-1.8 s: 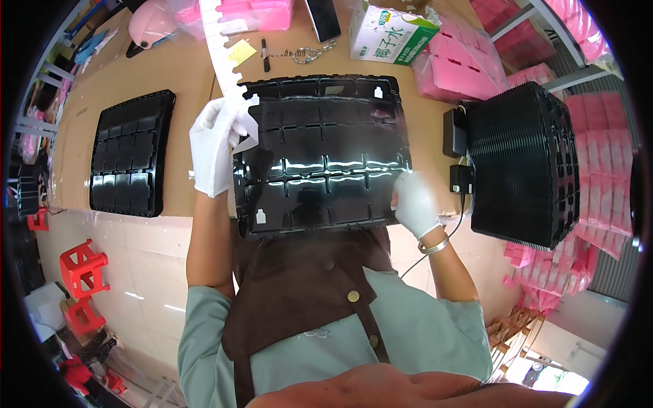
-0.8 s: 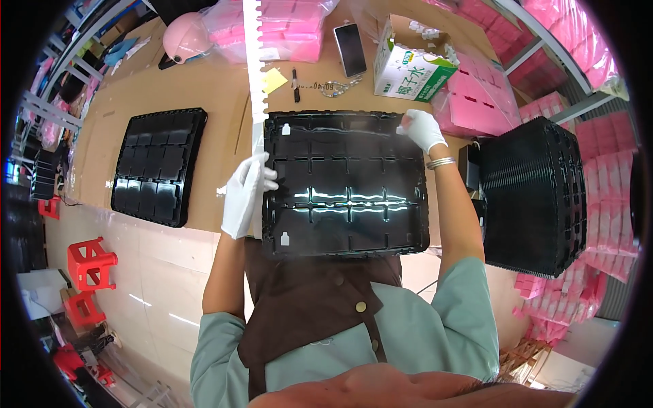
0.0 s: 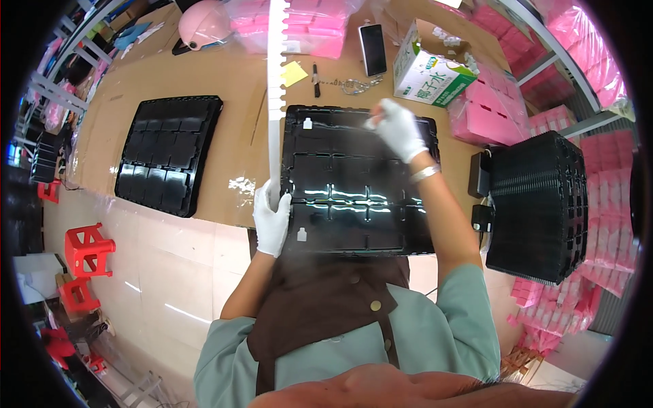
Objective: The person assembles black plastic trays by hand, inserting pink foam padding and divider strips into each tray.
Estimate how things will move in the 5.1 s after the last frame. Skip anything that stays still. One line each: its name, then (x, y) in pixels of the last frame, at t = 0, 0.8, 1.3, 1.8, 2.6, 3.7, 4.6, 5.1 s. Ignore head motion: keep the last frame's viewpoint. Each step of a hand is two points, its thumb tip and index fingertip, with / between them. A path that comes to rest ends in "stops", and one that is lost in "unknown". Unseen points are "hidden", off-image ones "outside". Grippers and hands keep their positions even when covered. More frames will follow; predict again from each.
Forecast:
pink slotted foam sheet: hidden hidden hidden hidden (497, 109) (384, 153) (362, 178) (363, 181)
left hand: (287, 196)/(274, 180) (281, 213)/(274, 201) (281, 215)/(260, 197) (286, 216)/(272, 199) (252, 212)/(238, 198) (340, 162)/(346, 162) (304, 217)/(285, 185) (304, 219)/(286, 190)
right hand: (377, 117)/(377, 117) (317, 116)/(317, 115) (311, 228)/(309, 224) (312, 227)/(313, 226) (450, 45)/(453, 46) (369, 202)/(372, 195) (423, 211)/(421, 220) (423, 216)/(423, 223)

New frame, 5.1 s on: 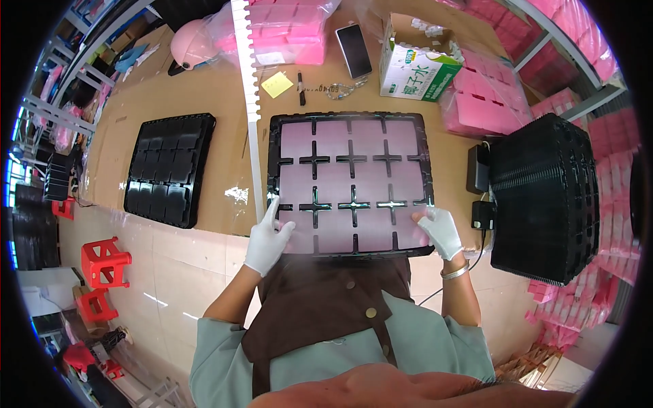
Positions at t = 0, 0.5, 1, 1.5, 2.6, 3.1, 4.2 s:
black plastic tray: (351, 185) (351, 185) (351, 185) (351, 185) (348, 189) (345, 171) (162, 171)
pink slotted foam sheet: (352, 185) (350, 184) (350, 184) (350, 184) (348, 184) (347, 164) hidden
white strip of adhesive tabs: (250, 87) (250, 87) (250, 87) (250, 87) (250, 87) hidden (260, 77)
left hand: (292, 226)/(275, 199) (340, 168)/(333, 138) (313, 156)/(298, 129) (313, 149)/(294, 128) (281, 237)/(262, 210) (251, 228)/(254, 221) (197, 198)/(192, 189)
right hand: (414, 217)/(416, 224) (367, 167)/(386, 135) (382, 167)/(404, 135) (391, 151)/(406, 125) (433, 226)/(444, 215) (425, 239)/(458, 216) (279, 116)/(280, 112)

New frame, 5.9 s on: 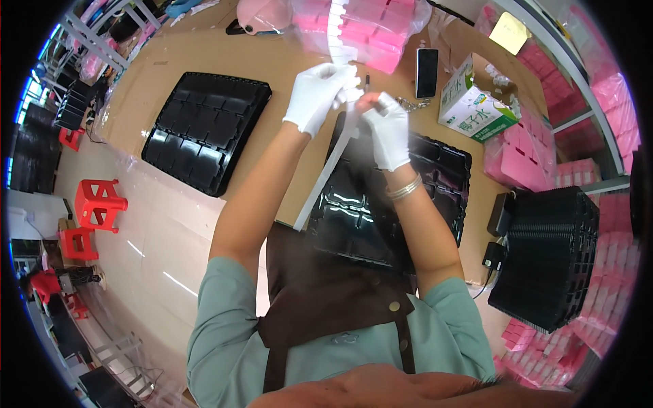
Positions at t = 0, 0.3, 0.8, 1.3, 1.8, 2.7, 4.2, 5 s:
white strip of adhesive tabs: (342, 61) (337, 77) (333, 72) (360, 61) (332, 57) (363, 63) (339, 58) (339, 58)
small white adhesive tab: hidden hidden hidden hidden (484, 139) hidden (455, 163) (455, 163)
left hand: (353, 71)/(351, 77) (331, 61)/(335, 65) (336, 74)/(343, 75) (370, 71)/(369, 72) (335, 51)/(340, 50) (372, 71)/(376, 64) (325, 76)/(311, 60) (314, 209)/(318, 201)
right hand: (354, 109)/(354, 106) (350, 176)/(354, 171) (332, 206)/(337, 192) (372, 97)/(373, 93) (478, 130)/(477, 130) (406, 111)/(408, 101) (444, 261)/(443, 260) (459, 161)/(456, 160)

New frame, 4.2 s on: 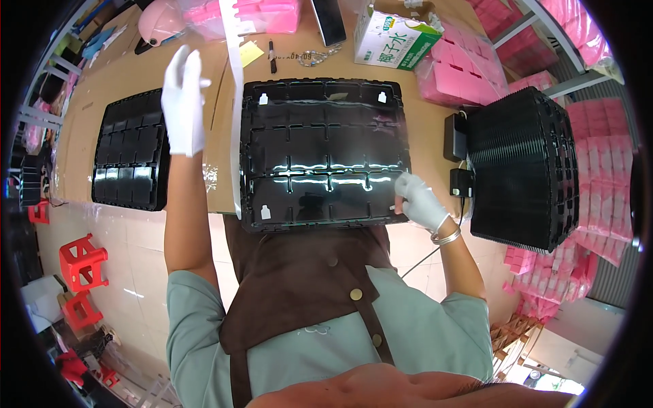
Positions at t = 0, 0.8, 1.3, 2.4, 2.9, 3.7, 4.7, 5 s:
pink slotted foam sheet: hidden hidden hidden hidden hidden (433, 60) (466, 63) (466, 46)
small white adhesive tab: (265, 212) (265, 212) (265, 212) (265, 212) (266, 213) (279, 159) hidden hidden
left hand: (196, 57)/(188, 49) (246, 190)/(248, 181) (249, 190)/(250, 181) (256, 189)/(255, 179) (247, 189)/(248, 179) (247, 189)/(248, 180) (240, 187)/(241, 177) (279, 149)/(312, 159)
right hand: (404, 203)/(402, 202) (391, 95)/(387, 96) (395, 92)/(394, 93) (275, 90)/(277, 92) (285, 198)/(279, 198) (308, 141)/(307, 145) (468, 71)/(466, 71) (474, 46)/(473, 54)

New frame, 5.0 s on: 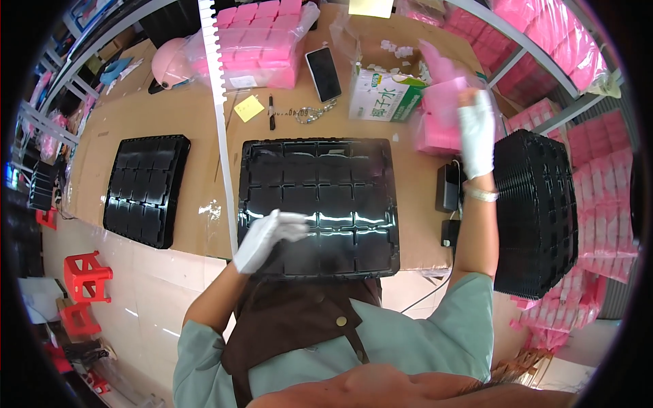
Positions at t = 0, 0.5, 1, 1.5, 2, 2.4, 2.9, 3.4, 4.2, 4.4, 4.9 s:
black plastic tray: (318, 208) (318, 208) (318, 208) (318, 208) (318, 208) (318, 208) (318, 208) (318, 208) (318, 208) (317, 206) (258, 178)
pink slotted foam sheet: (452, 97) (327, 199) (317, 206) (319, 209) (318, 205) (318, 205) (318, 205) (318, 205) (318, 205) (317, 204) (258, 172)
left hand: (271, 208)/(302, 216) (273, 193)/(280, 191) (254, 206)/(251, 188) (253, 186)/(262, 190) (255, 174)/(245, 162) (304, 197)/(297, 168) (286, 179)/(270, 150) (273, 259)/(276, 226) (251, 260)/(237, 234) (263, 257)/(237, 226) (157, 264)/(154, 250)
right hand: (457, 98)/(458, 105) (392, 211)/(396, 206) (406, 174)/(408, 168) (397, 133)/(399, 133) (425, 69)/(427, 65) (355, 170)/(366, 144) (353, 183)/(373, 150) (371, 261)/(375, 224) (407, 243)/(414, 236) (381, 253)/(402, 232) (370, 261)/(402, 221)

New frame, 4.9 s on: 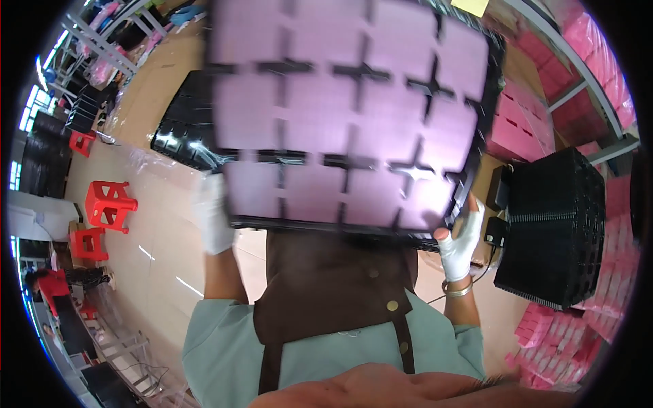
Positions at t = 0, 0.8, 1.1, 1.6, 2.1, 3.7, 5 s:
black plastic tray: (352, 114) (203, 116) stops
white strip of adhesive tabs: (321, 19) (321, 19) (321, 19) (321, 1) (203, 55) (333, 44) (268, 88)
left hand: (213, 181)/(212, 168) (223, 153)/(223, 142) (231, 149)/(227, 136) (313, 41)/(322, 45) (146, 195)/(149, 195) (271, 126)/(288, 116) (274, 161)/(287, 158)
right hand: (431, 223)/(464, 193) (339, 105)/(337, 96) outside outside outside (430, 180)/(455, 168) (441, 185)/(458, 167)

